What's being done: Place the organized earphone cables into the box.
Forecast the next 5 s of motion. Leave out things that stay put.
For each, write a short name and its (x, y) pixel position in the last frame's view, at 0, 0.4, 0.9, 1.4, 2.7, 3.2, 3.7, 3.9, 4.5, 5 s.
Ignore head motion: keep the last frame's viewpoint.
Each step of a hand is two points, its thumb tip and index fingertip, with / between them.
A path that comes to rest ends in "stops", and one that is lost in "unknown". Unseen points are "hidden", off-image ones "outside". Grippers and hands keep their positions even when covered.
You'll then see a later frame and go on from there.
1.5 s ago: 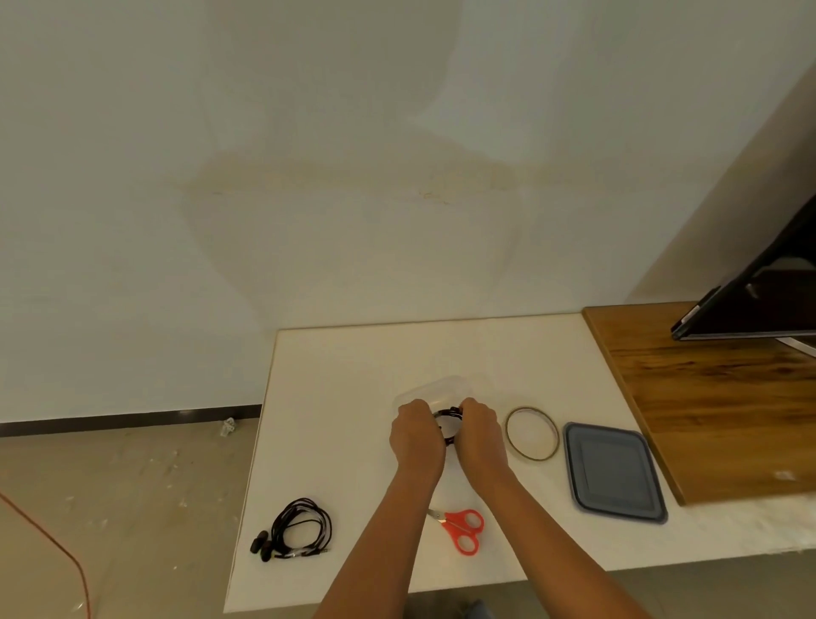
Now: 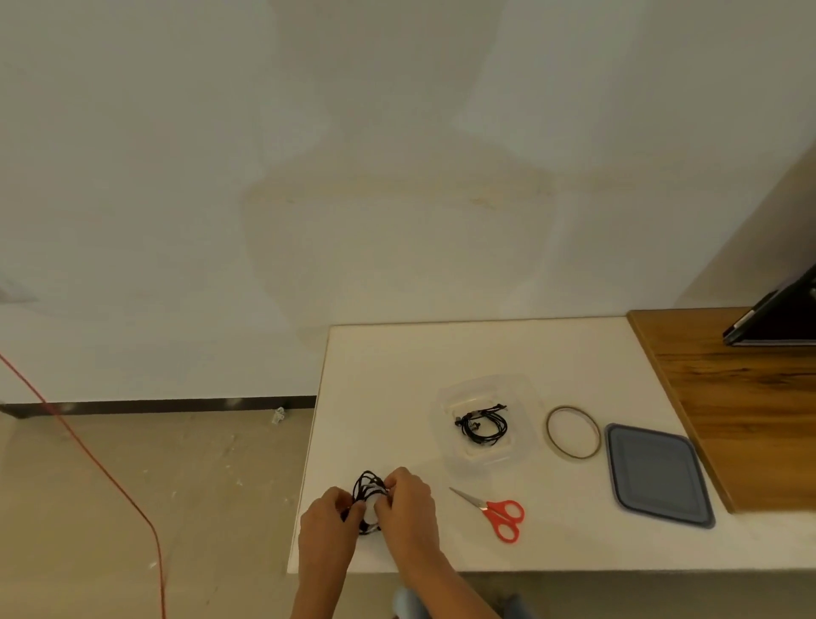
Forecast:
coiled black earphones: (370, 502) (484, 388) (486, 420) (485, 423) hidden hidden hidden hidden hidden hidden
grey square lid: (658, 475) (658, 475) (658, 475) (655, 468) (481, 409) (481, 411) (480, 411) (484, 412) (484, 412) (483, 420)
left hand: (366, 495)/(360, 501) (474, 387)/(465, 391) (486, 450)/(467, 437) (445, 450)/(431, 429) (428, 411)/(439, 419) (436, 385)/(445, 406) (436, 385)/(446, 405) (439, 385)/(444, 405) (441, 384)/(444, 403) (441, 391)/(442, 386)
right hand: (388, 485)/(386, 479) (498, 391)/(499, 391) (511, 424)/(503, 422) (645, 486)/(705, 495) (509, 391)/(514, 381) (516, 385)/(513, 410) (515, 388)/(515, 413) (516, 389)/(509, 408) (517, 392)/(508, 408) (519, 410)/(514, 411)

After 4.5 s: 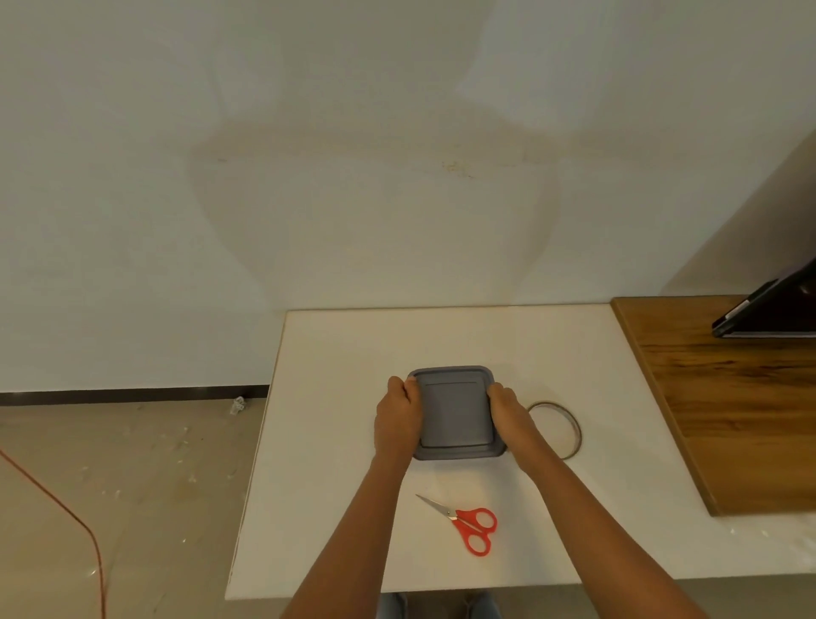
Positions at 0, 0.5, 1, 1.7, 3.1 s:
grey square lid: (455, 412) (454, 421) (454, 420) (453, 341) (459, 340)
left hand: (408, 379)/(411, 400) (408, 387)/(410, 381) (407, 384)/(413, 383) (419, 333)/(413, 330) (413, 424)/(414, 421)
right hand: (492, 387)/(483, 404) (494, 408)/(488, 409) (489, 367)/(475, 401) (494, 329)/(491, 328) (450, 539)/(457, 485)

